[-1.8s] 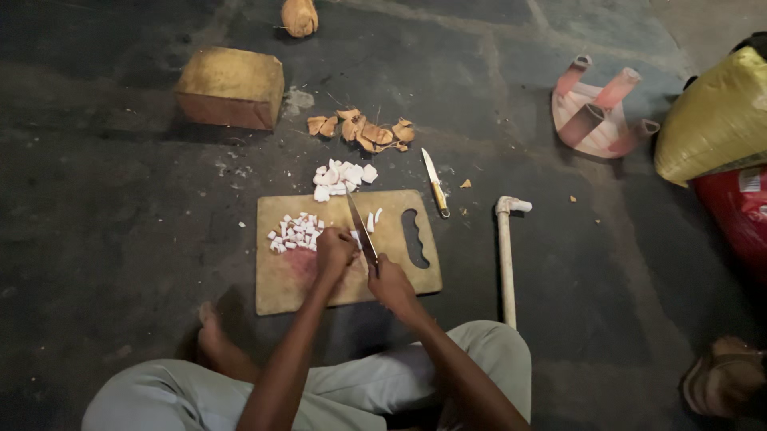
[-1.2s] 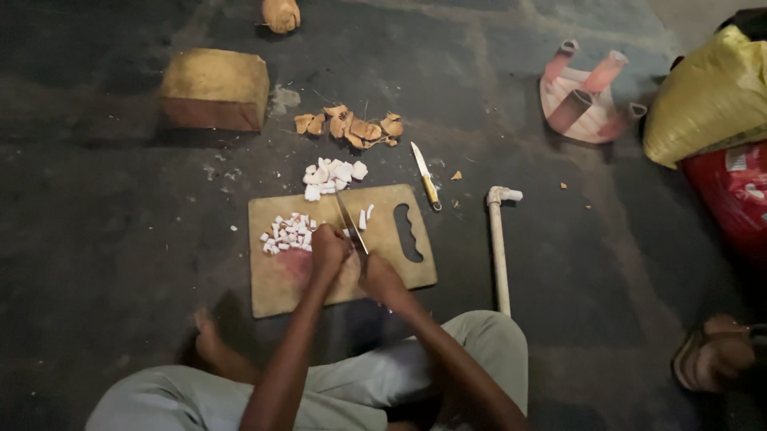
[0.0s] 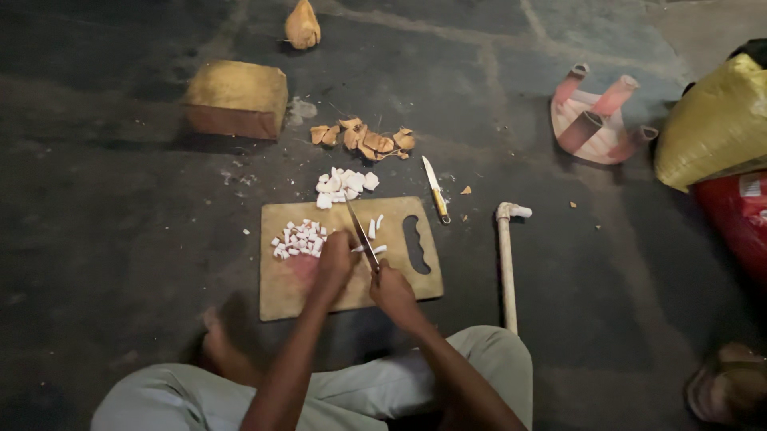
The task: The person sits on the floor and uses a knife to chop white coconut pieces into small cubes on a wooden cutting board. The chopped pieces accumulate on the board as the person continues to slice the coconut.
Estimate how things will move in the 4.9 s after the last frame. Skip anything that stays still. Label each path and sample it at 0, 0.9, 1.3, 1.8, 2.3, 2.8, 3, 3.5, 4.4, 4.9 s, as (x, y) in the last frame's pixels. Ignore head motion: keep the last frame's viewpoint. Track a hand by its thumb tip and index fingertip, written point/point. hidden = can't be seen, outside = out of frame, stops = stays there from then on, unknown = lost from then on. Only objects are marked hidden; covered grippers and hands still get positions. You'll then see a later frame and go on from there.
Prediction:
large black-handled kitchen knife: (367, 245) (365, 247) (373, 254) (409, 233) (404, 234) (374, 242) (371, 243) (370, 245) (392, 238) (406, 238)
curved white coconut strip: (379, 249) (379, 249) (379, 249) (379, 249) (379, 249) (366, 249) (367, 249) (363, 252) hidden hidden
left hand: (359, 250)/(353, 245) (356, 247)/(351, 235) (357, 253)/(351, 243) (365, 254)/(368, 246) (370, 258)/(367, 246) (366, 257)/(357, 251) (365, 253)/(358, 248) (360, 259)/(353, 252) (371, 248)/(368, 237) (333, 241)/(329, 230)
right hand: (374, 274)/(381, 274) (371, 276)/(375, 272) (374, 268)/(377, 274) (404, 244)/(404, 246) (400, 247)/(401, 252) (380, 262)/(387, 263) (378, 266)/(385, 265) (377, 269)/(383, 267) (393, 253)/(399, 257) (402, 249)/(407, 255)

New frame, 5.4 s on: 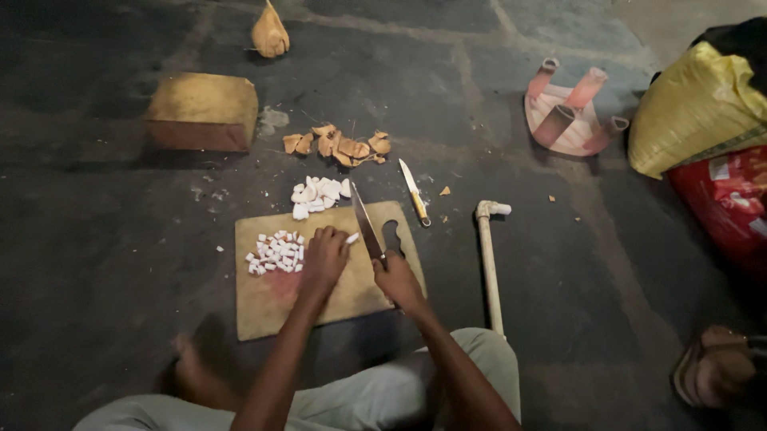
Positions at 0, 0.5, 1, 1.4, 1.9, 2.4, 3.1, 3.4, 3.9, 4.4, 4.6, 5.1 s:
large black-handled kitchen knife: (373, 244) (362, 249) (360, 246) (356, 248) (353, 247) (354, 250) (381, 236) (390, 232) (390, 237) (365, 247) (363, 250) (359, 242)
thin white coconut strip: hidden hidden hidden hidden hidden hidden hidden hidden (365, 240) (348, 245) stops
left hand: (346, 245)/(346, 238) (346, 249)/(337, 242) (345, 254)/(336, 246) (345, 251)/(335, 245) (341, 254)/(336, 249) (337, 247)/(334, 242) (359, 250)/(360, 242) (314, 247)/(309, 236) (361, 251)/(360, 244) (348, 250)/(344, 246) (349, 246)/(346, 242) (344, 252)/(341, 242)
right hand: (375, 261)/(381, 267) (369, 272)/(377, 270) (367, 270)/(373, 268) (365, 274)/(371, 270) (360, 272)/(368, 272) (365, 281)/(369, 275) (377, 250)/(381, 260) (387, 246)/(388, 255) (385, 249)/(385, 256) (369, 268)/(377, 270) (371, 272)/(377, 273) (366, 267)/(372, 267)

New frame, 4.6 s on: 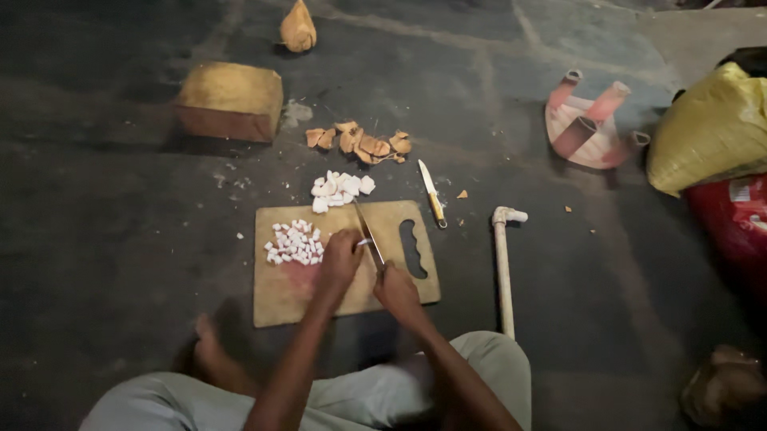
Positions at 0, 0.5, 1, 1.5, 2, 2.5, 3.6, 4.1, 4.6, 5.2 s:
large black-handled kitchen knife: (374, 250) (371, 242) (367, 251) (397, 234) (398, 235) (403, 234) (374, 256) (378, 270) (376, 263) (386, 247)
brown-skinned coconut piece: hidden hidden hidden hidden hidden (309, 202) (356, 253) (358, 257) (360, 251) (369, 246)
left hand: (362, 245)/(360, 241) (357, 251)/(354, 241) (355, 246)/(350, 238) (365, 247)/(367, 227) (333, 255)/(327, 243) (313, 216)/(310, 208) (357, 254)/(356, 248) (358, 255)/(356, 253) (357, 249)/(360, 246) (368, 248)/(365, 244)
right hand: (381, 272)/(387, 274) (376, 267)/(383, 267) (376, 279)/(380, 275) (394, 251)/(396, 258) (393, 248)/(395, 257) (398, 244)/(398, 251) (377, 269)/(384, 280) (387, 295)/(394, 296) (377, 286)/(384, 287) (388, 262)/(396, 266)

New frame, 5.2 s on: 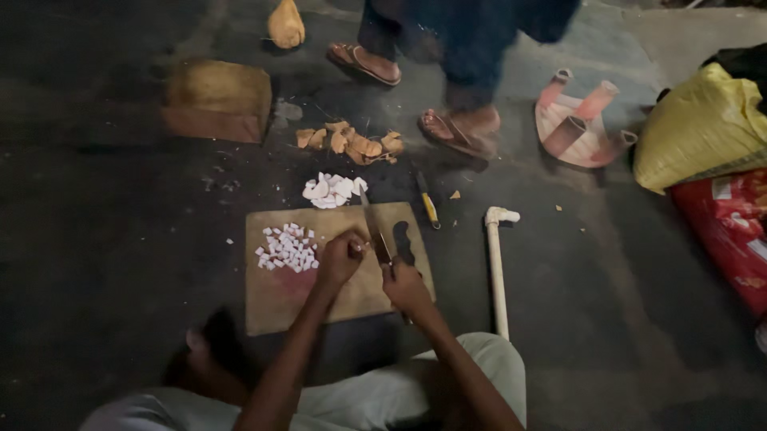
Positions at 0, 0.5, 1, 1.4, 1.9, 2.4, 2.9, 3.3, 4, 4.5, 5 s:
large black-handled kitchen knife: (381, 249) (380, 246) (379, 252) (375, 248) (373, 250) (371, 253) (378, 257) (368, 257) (366, 254) (374, 247) (394, 243)
left hand: (362, 249)/(360, 244) (371, 254)/(363, 251) (364, 249)/(362, 245) (366, 254)/(359, 251) (358, 256)/(359, 253) (359, 252)/(356, 250) (357, 256)/(350, 254) (353, 260)/(350, 254) (354, 259)/(352, 258) (356, 253)/(355, 243) (361, 253)/(358, 249)
right hand: (384, 264)/(391, 269) (383, 263)/(392, 267) (385, 275)/(390, 276) (380, 269)/(388, 272) (376, 271)/(385, 273) (379, 280)/(386, 280) (379, 273)/(387, 276) (372, 276)/(379, 278) (370, 275)/(378, 278) (376, 260)/(382, 265) (393, 255)/(392, 263)

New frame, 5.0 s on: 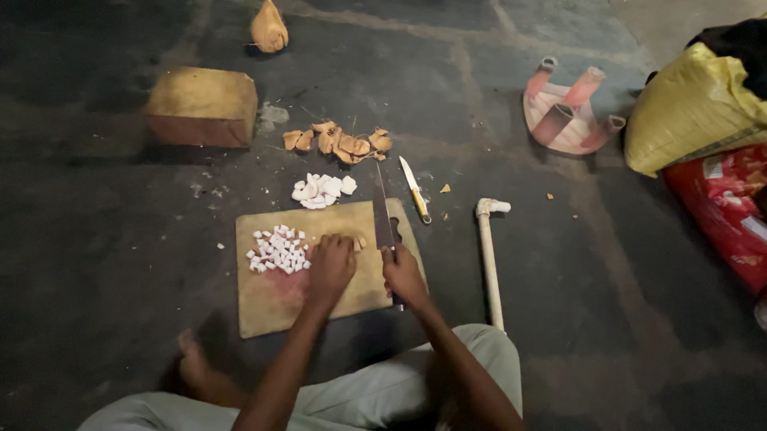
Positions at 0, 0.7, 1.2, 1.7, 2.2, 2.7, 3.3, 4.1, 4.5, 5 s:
large black-handled kitchen knife: (385, 236) (387, 235) (380, 240) (371, 243) (367, 245) (366, 247) (362, 245) (385, 223) (412, 219) (415, 215)
left hand: (353, 249)/(350, 245) (357, 252)/(363, 242) (352, 252)/(359, 238) (360, 252)/(354, 244) (358, 251)/(352, 246) (356, 251)/(350, 246) (350, 245)/(352, 236) (348, 252)/(346, 240) (373, 255)/(374, 245) (315, 255)/(311, 241)
right hand: (384, 248)/(384, 256) (384, 248)/(387, 259) (380, 256)/(386, 262) (375, 263)/(383, 271) (372, 268)/(380, 270) (370, 263)/(377, 271) (372, 268)/(376, 265) (383, 238)/(383, 242) (406, 226)/(401, 230) (410, 222)/(404, 228)

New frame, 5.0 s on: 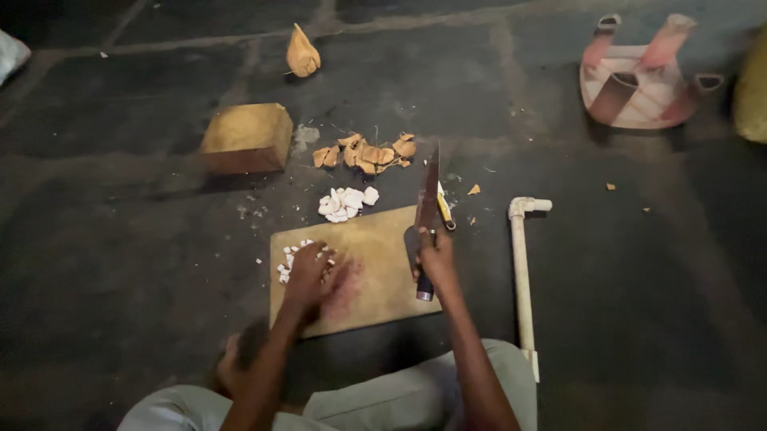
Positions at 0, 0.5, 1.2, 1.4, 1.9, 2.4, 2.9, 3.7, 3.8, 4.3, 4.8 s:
large black-handled kitchen knife: (427, 220) (440, 224) (437, 237) (440, 235) (402, 246) (396, 245) (390, 245) (393, 250) (391, 248) (387, 247) (393, 245)
small white coconut chunk: hidden hidden (305, 207) (334, 224) (387, 251) (391, 264) (379, 249) stops
left hand: (335, 266)/(330, 252) (311, 210)/(309, 190) (315, 208)/(309, 208) (337, 231)/(334, 223) (390, 254)/(380, 254) (385, 264)/(381, 253) (380, 251)/(371, 250) (377, 252)/(374, 247) (377, 252)/(375, 248) (378, 248)/(374, 245) (374, 246)/(372, 241)
right hand: (421, 228)/(418, 235) (432, 232)/(428, 243) (429, 240)/(427, 248) (428, 244)/(426, 251) (401, 264)/(409, 269) (394, 259)/(406, 263) (393, 265)/(405, 266) stops

